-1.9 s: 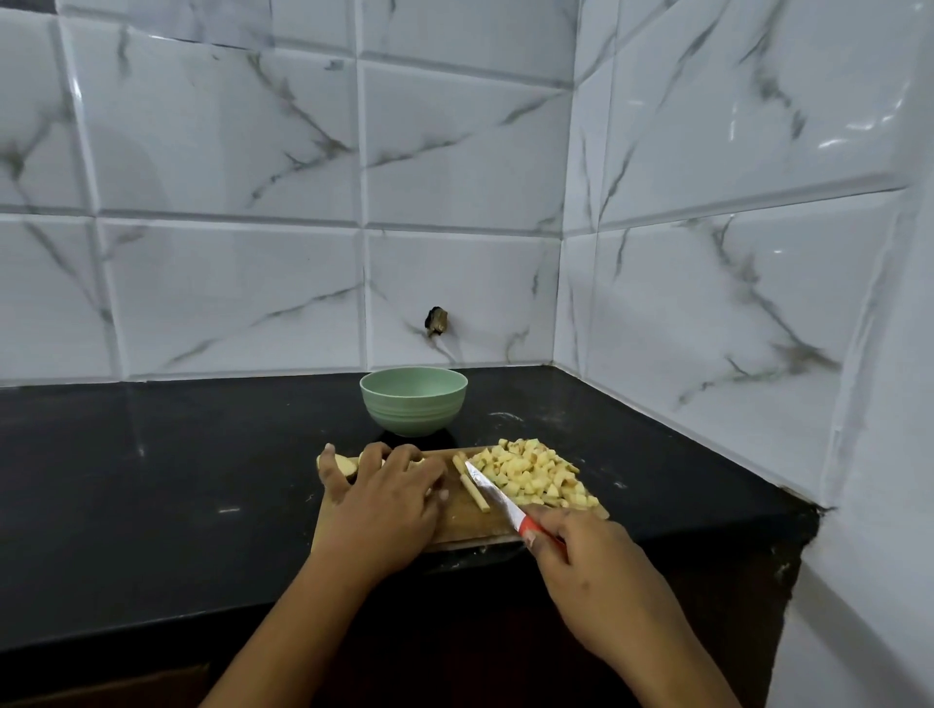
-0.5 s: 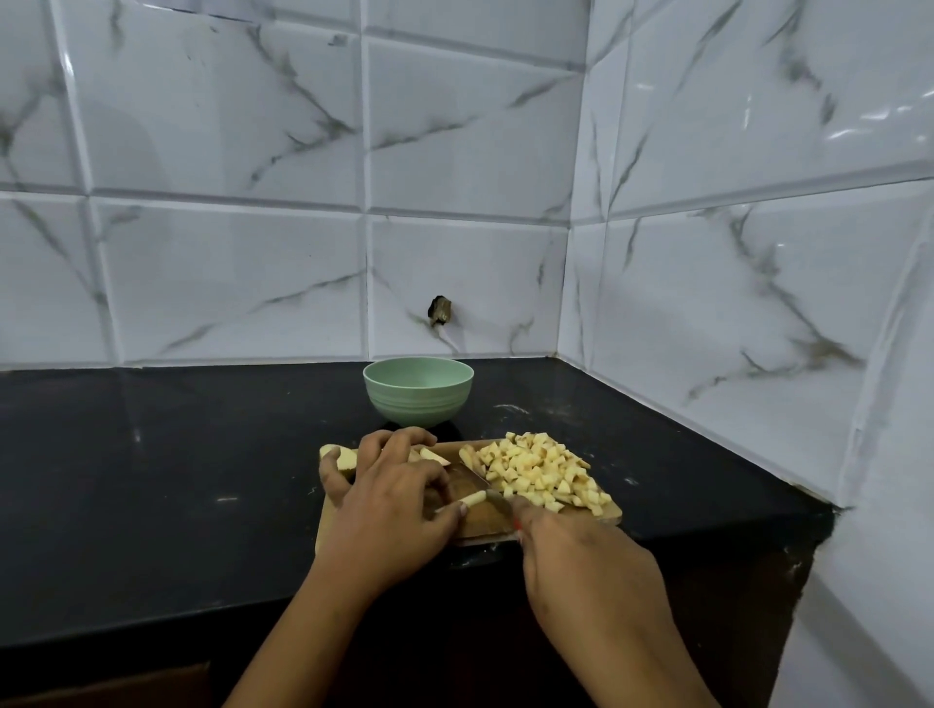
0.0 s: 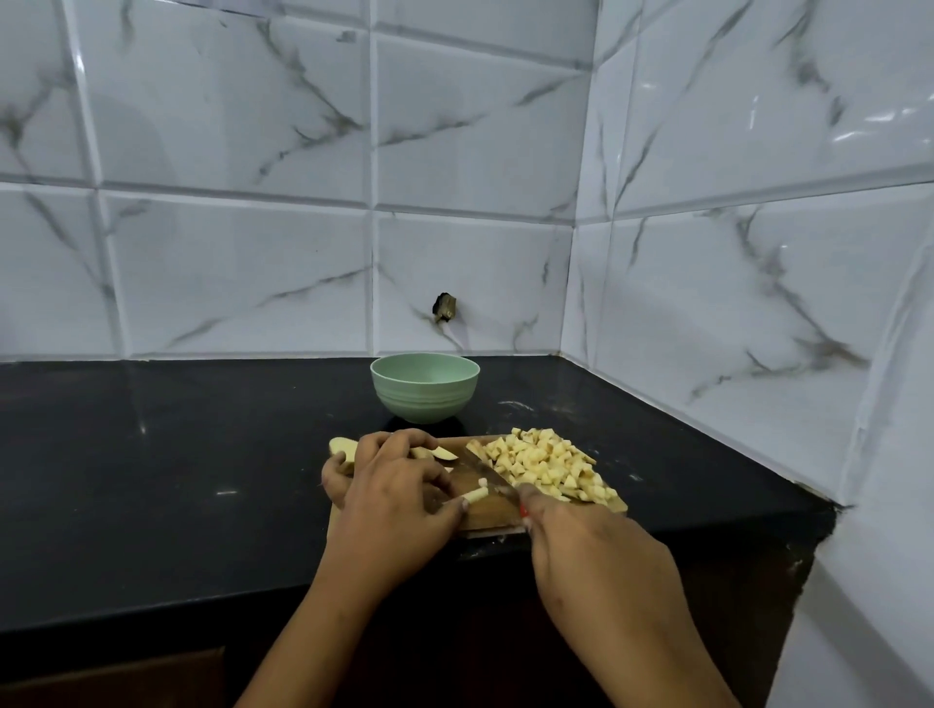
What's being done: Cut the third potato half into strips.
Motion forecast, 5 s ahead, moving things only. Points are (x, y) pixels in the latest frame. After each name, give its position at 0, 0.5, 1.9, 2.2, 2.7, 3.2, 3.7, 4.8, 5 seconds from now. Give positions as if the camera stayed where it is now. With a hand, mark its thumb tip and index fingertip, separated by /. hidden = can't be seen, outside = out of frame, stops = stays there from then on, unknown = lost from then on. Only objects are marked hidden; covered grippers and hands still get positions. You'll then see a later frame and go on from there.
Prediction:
red-handled knife: (511, 498) (507, 518) (514, 531) (517, 501) (507, 503) (489, 493) (476, 494) (455, 492) (485, 477)
thin potato strip: hidden (442, 471) (439, 470) (455, 482) (470, 492) (465, 491) (457, 489) (443, 494) (445, 493)
left hand: (470, 492)/(456, 493) (466, 492)/(459, 499) (421, 467)/(444, 429) (456, 463)/(462, 460) (483, 493)/(473, 478) (466, 472)/(455, 473) (462, 469)/(459, 466) (442, 491)/(441, 480) (442, 483)/(433, 471)
right hand: (538, 499)/(515, 435) (534, 532)/(513, 460) (533, 524)/(511, 483) (534, 494)/(516, 448) (522, 502)/(507, 448) (511, 515)/(492, 458) (509, 521)/(480, 456) (494, 517)/(463, 461) (525, 491)/(493, 434)

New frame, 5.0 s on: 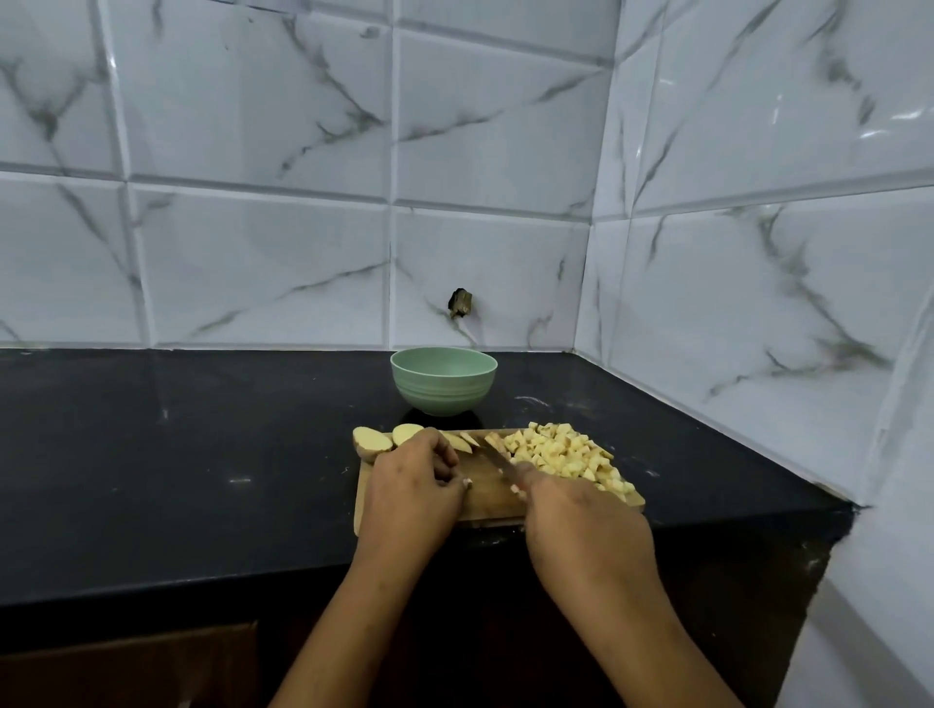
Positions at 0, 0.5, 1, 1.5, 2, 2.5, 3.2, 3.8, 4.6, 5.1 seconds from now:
red-handled knife: (506, 467) (532, 483) (538, 483) (543, 474) (524, 487) (512, 488) (489, 483) (542, 491) (534, 489) (535, 487)
small potato slice: (467, 438) (466, 437) (464, 436) (462, 435) (470, 476) (476, 477) (475, 477) hidden hidden hidden
left hand: (463, 472)/(455, 461) (453, 429)/(479, 415) (469, 432)/(483, 433) (464, 420)/(463, 418) (462, 467)/(473, 466) (481, 463)/(471, 457) (474, 457)/(471, 453) (486, 457)/(470, 444) (472, 448)/(481, 443) (480, 471)/(474, 473)
right hand: (546, 482)/(514, 426) (543, 488)/(521, 460) (548, 482)/(528, 463) (556, 472)/(535, 450) (540, 482)/(516, 454) (533, 490)/(511, 470) (517, 502)/(493, 460) (566, 485)/(549, 455) (551, 489)/(536, 458) (553, 482)/(536, 439)

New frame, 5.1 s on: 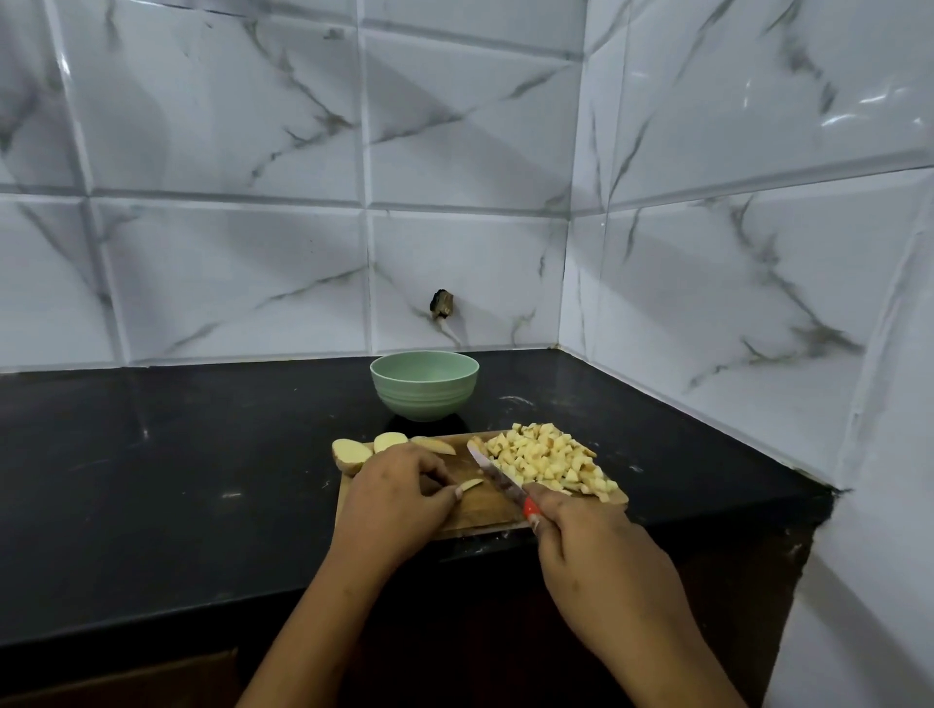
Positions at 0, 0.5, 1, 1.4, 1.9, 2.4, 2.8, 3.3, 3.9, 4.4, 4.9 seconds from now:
red-handled knife: (515, 493) (498, 485) (483, 506) (475, 498) (493, 512) (499, 499) (487, 505) (487, 501) (479, 487) (470, 491) (469, 505)
left hand: (462, 478)/(456, 480) (460, 475)/(454, 477) (454, 477)/(448, 481) (449, 473)/(451, 473) (439, 456)/(429, 444) (426, 483)/(446, 446) (425, 470)/(426, 461) (447, 460)/(444, 459) (449, 461)/(445, 457) (445, 459)/(440, 455) (435, 464)/(434, 462)
right hand: (533, 488)/(515, 444) (530, 498)/(506, 433) (515, 517)/(489, 446) (509, 516)/(482, 456) (521, 507)/(493, 464) (523, 493)/(497, 462) (508, 499)/(483, 464) (515, 532)/(491, 455) (524, 514)/(485, 442) (517, 521)/(480, 448) (493, 529)/(470, 452)

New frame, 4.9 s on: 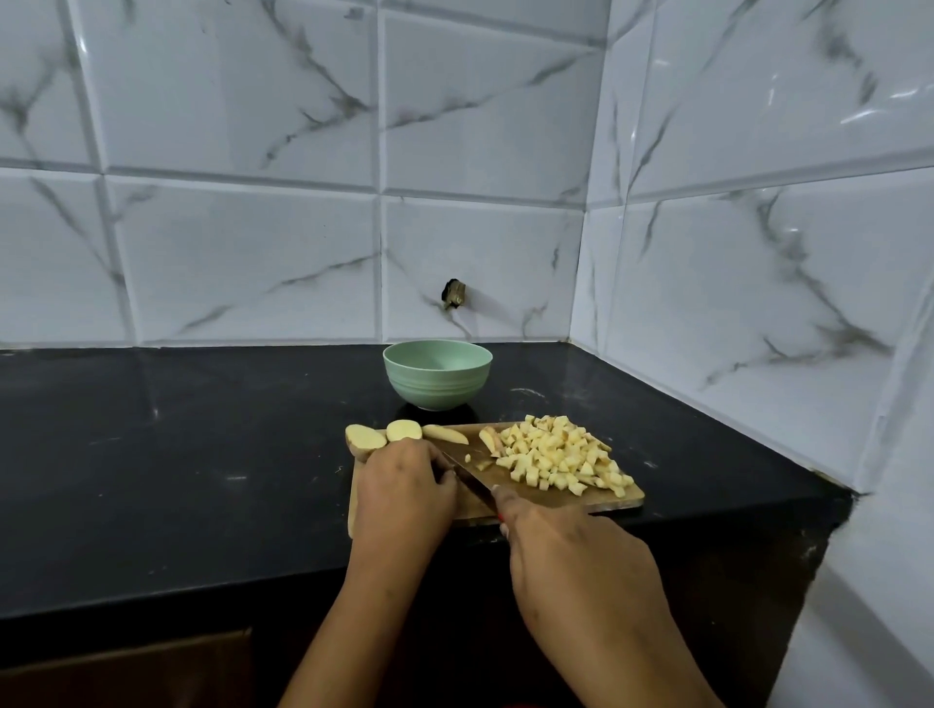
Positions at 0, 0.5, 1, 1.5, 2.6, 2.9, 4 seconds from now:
red-handled knife: (485, 495) (519, 493) (539, 480) (528, 477) (482, 488) (479, 489) (507, 489)
thick potato slice: (490, 441) (490, 441) (492, 432) (482, 394) (454, 476) (455, 477) (447, 470)
left hand: (449, 453)/(447, 450) (451, 444)/(444, 446) (468, 419)/(504, 413) (473, 392)/(474, 381) (460, 474)/(451, 447) (461, 470)/(453, 449) (459, 457)/(455, 433)
right hand: (509, 519)/(487, 441) (547, 485)/(516, 458) (564, 478)/(534, 451) (550, 473)/(528, 461) (502, 496)/(486, 438) (494, 501)/(476, 460) (532, 494)/(512, 466)

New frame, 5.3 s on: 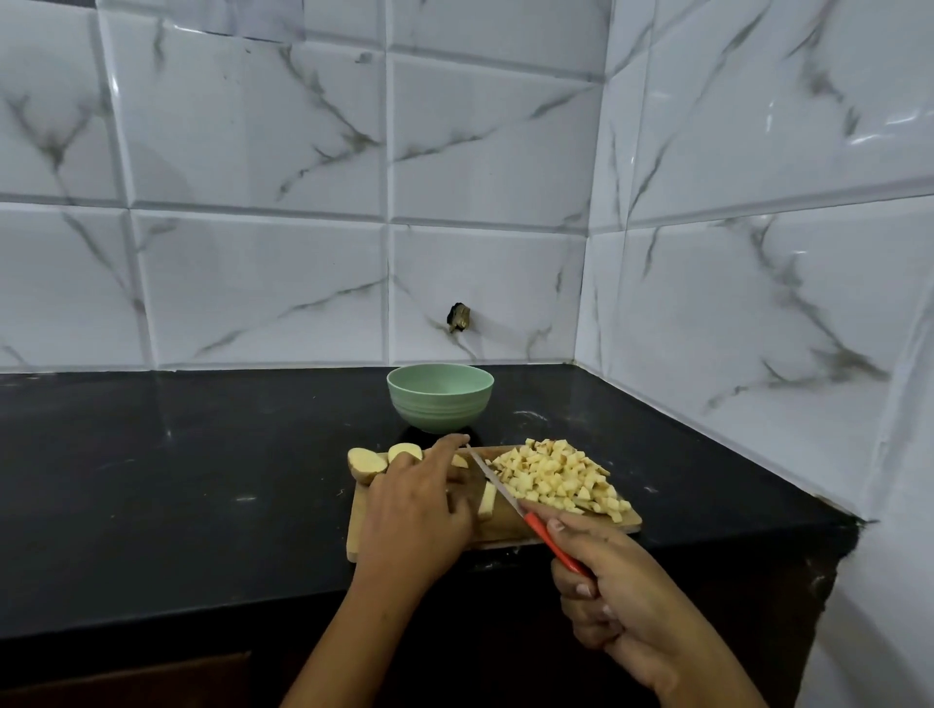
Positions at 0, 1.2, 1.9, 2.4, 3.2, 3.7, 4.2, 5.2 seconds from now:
red-handled knife: (521, 511) (516, 499) (513, 505) (501, 516) (489, 525) (488, 527) (525, 506) (526, 527)
left hand: (469, 469)/(467, 416) (477, 486)/(456, 454) (473, 497)/(459, 479) (465, 499)/(459, 480) (460, 502)/(447, 477) (458, 501)/(444, 479) (446, 482)/(454, 458) (433, 477)/(446, 461)
right hand: (549, 519)/(516, 500) (538, 503)/(520, 449) (541, 502)/(514, 450) (532, 528)/(508, 460) (519, 539)/(493, 465) (513, 551)/(490, 476) (551, 501)/(533, 465) (549, 516)/(542, 532)

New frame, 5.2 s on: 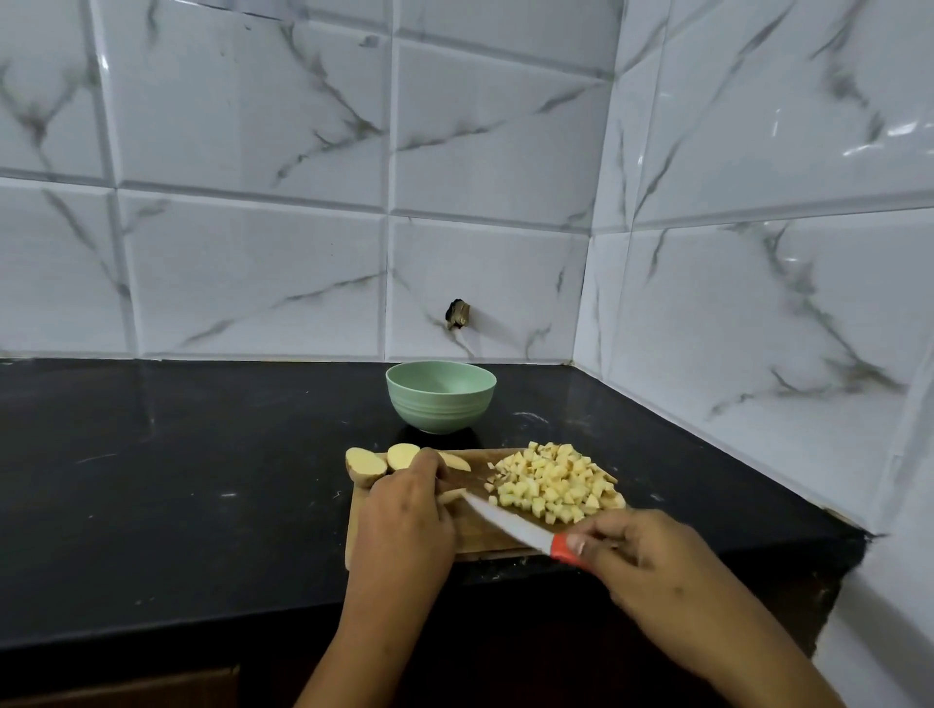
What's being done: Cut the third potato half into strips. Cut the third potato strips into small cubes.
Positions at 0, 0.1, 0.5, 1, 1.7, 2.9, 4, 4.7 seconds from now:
red-handled knife: (537, 537) (542, 529) (511, 516) (500, 511) (482, 529) (545, 504) (534, 507) (515, 512)
potato wedge with skin: (452, 461) (452, 461) (452, 461) (452, 461) (452, 461) hidden (468, 432) (478, 502)
left hand: (437, 481)/(451, 464) (440, 483)/(453, 466) (459, 499)/(461, 475) (463, 504)/(459, 490) (436, 510)/(441, 496) (468, 463)/(468, 444) (456, 416)/(462, 421) (479, 477)/(478, 472)
right hand: (562, 526)/(553, 543) (560, 521)/(553, 536) (530, 515)/(517, 456) (532, 530)/(509, 454) (509, 549)/(486, 480) (572, 496)/(556, 521) (557, 493)/(550, 495) (535, 524)/(520, 461)

